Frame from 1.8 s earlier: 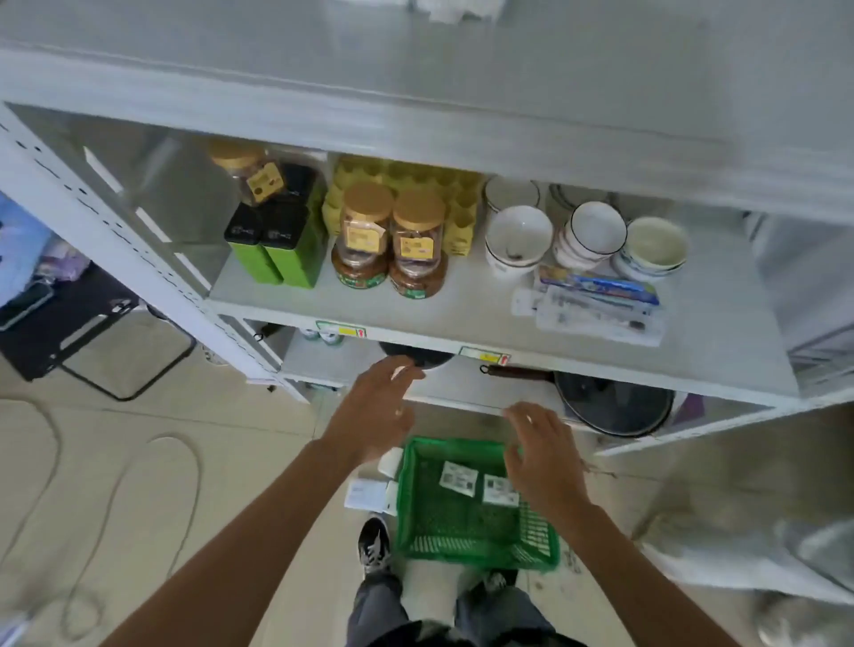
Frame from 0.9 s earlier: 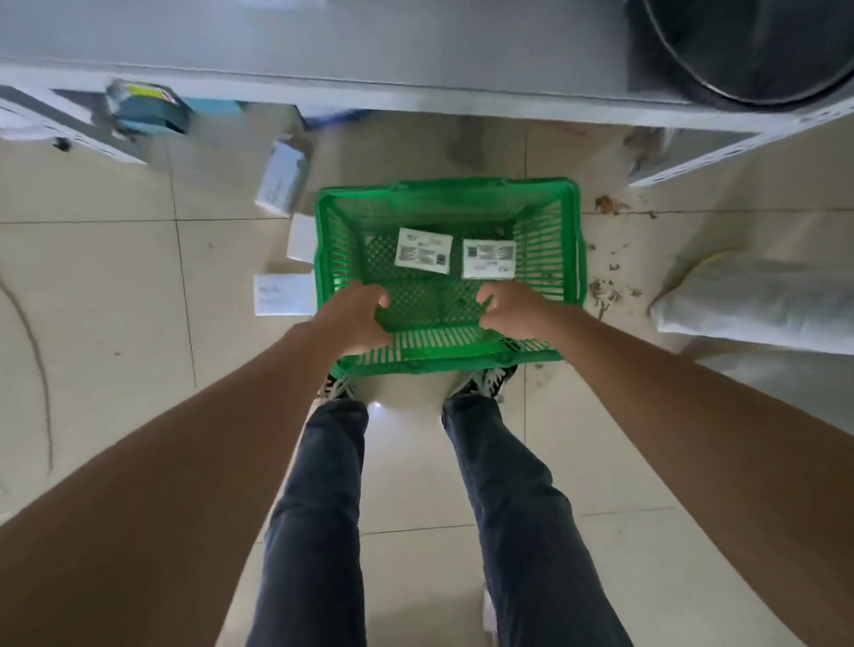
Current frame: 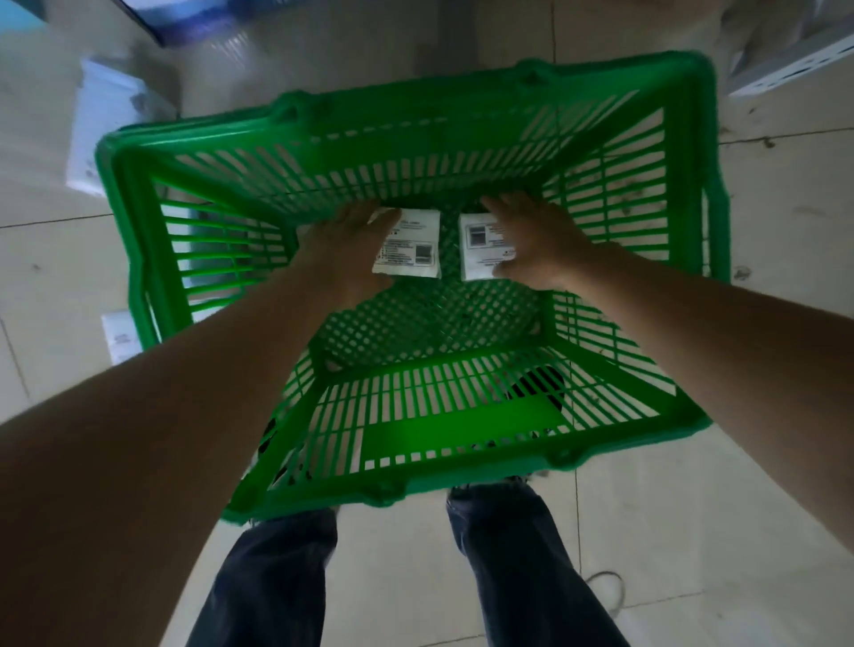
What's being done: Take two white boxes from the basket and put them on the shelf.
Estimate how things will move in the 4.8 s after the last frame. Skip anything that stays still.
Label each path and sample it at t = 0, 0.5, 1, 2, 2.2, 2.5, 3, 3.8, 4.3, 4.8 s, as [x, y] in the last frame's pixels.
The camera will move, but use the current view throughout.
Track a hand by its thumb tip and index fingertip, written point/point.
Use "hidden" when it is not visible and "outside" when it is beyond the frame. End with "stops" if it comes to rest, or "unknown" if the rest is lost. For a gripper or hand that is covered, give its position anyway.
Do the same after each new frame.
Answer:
white tissue pack with barcode: [403, 243] [384, 273] [392, 318] outside hidden hidden hidden hidden hidden hidden
white tissue pack with barcode: [491, 245] [468, 303] [466, 306] hidden hidden hidden hidden hidden hidden hidden
left hand: [389, 282]/[391, 205] [410, 316]/[364, 289] [409, 365]/[365, 319] [204, 336]/[228, 251] unknown
right hand: [498, 274]/[490, 192] [464, 347]/[492, 287] [451, 341]/[463, 309] [212, 329]/[357, 229] unknown

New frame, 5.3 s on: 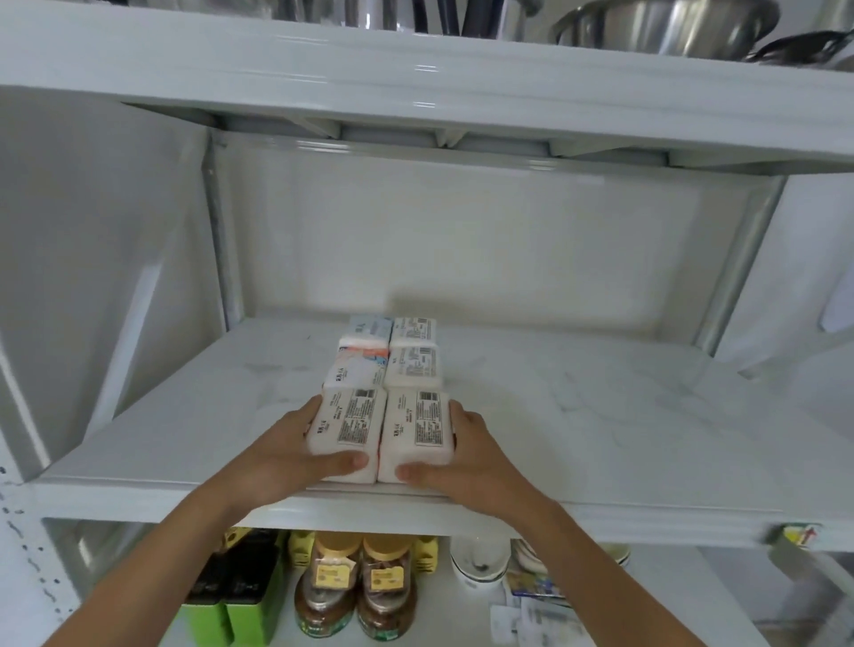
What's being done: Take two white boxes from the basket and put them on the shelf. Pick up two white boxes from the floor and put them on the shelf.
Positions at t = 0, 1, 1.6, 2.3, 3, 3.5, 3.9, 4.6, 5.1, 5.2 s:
white tissue pack with barcode: [347, 432] [349, 406] stops
white tissue pack with barcode: [416, 434] [413, 406] stops
left hand: [365, 463]/[357, 416] [357, 446]/[333, 388] [318, 612]/[304, 570] outside outside outside outside outside outside outside
right hand: [394, 473]/[422, 421] [390, 445]/[421, 395] [403, 628]/[412, 589] outside outside outside outside outside outside outside

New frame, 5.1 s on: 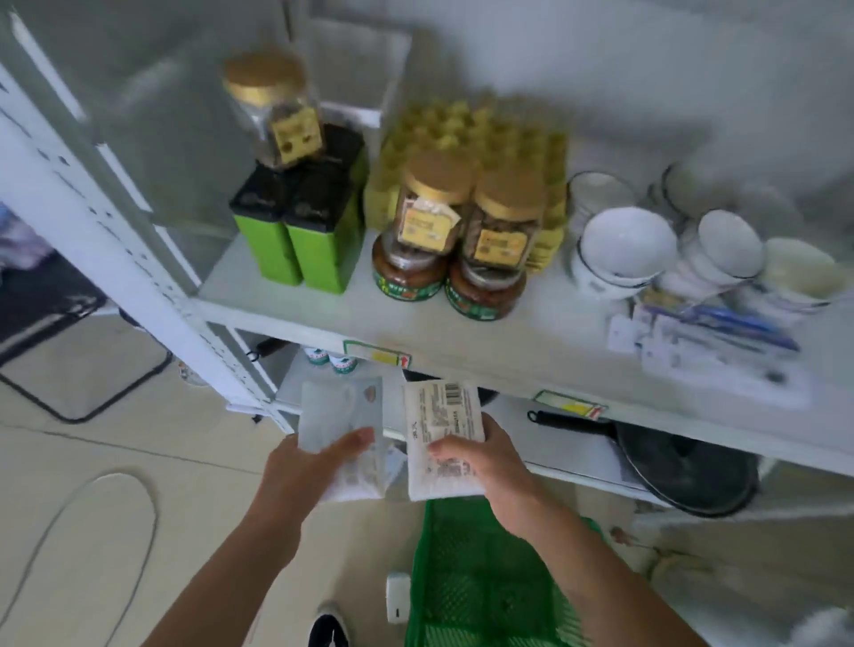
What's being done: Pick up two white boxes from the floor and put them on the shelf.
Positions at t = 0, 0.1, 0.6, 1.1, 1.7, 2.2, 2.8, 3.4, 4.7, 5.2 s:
pale blue and white tissue pack: [342, 438] [350, 429] [794, 333] hidden outside outside outside outside stops
cream white tissue pack: [444, 438] [472, 425] outside hidden outside outside outside outside stops
left hand: [376, 445]/[357, 441] [396, 442]/[367, 433] [815, 357]/[638, 318] unknown
right hand: [421, 462]/[434, 430] [452, 453]/[456, 412] outside/[814, 305] unknown

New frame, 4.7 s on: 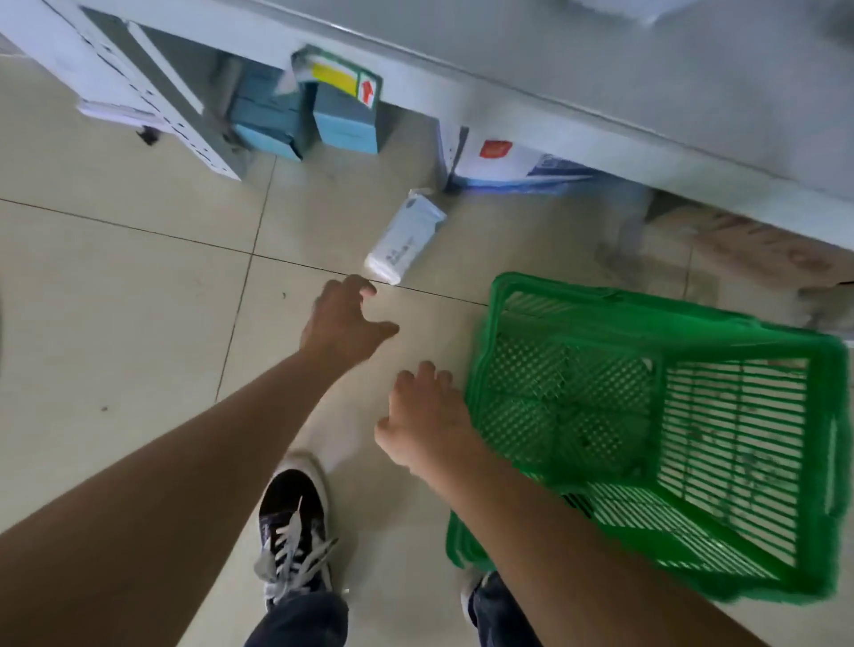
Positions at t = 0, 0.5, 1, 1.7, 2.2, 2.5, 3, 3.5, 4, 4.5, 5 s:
pale blue tissue pack with printed back: [406, 237] [417, 232] [339, 316] [214, 362] hidden hidden hidden hidden hidden hidden hidden
pale blue and white tissue pack: hidden hidden [391, 445] [403, 399] hidden hidden hidden hidden hidden hidden hidden
left hand: [396, 332]/[373, 298] [424, 277]/[386, 240] [349, 355]/[313, 331] [266, 402]/[262, 383] unknown

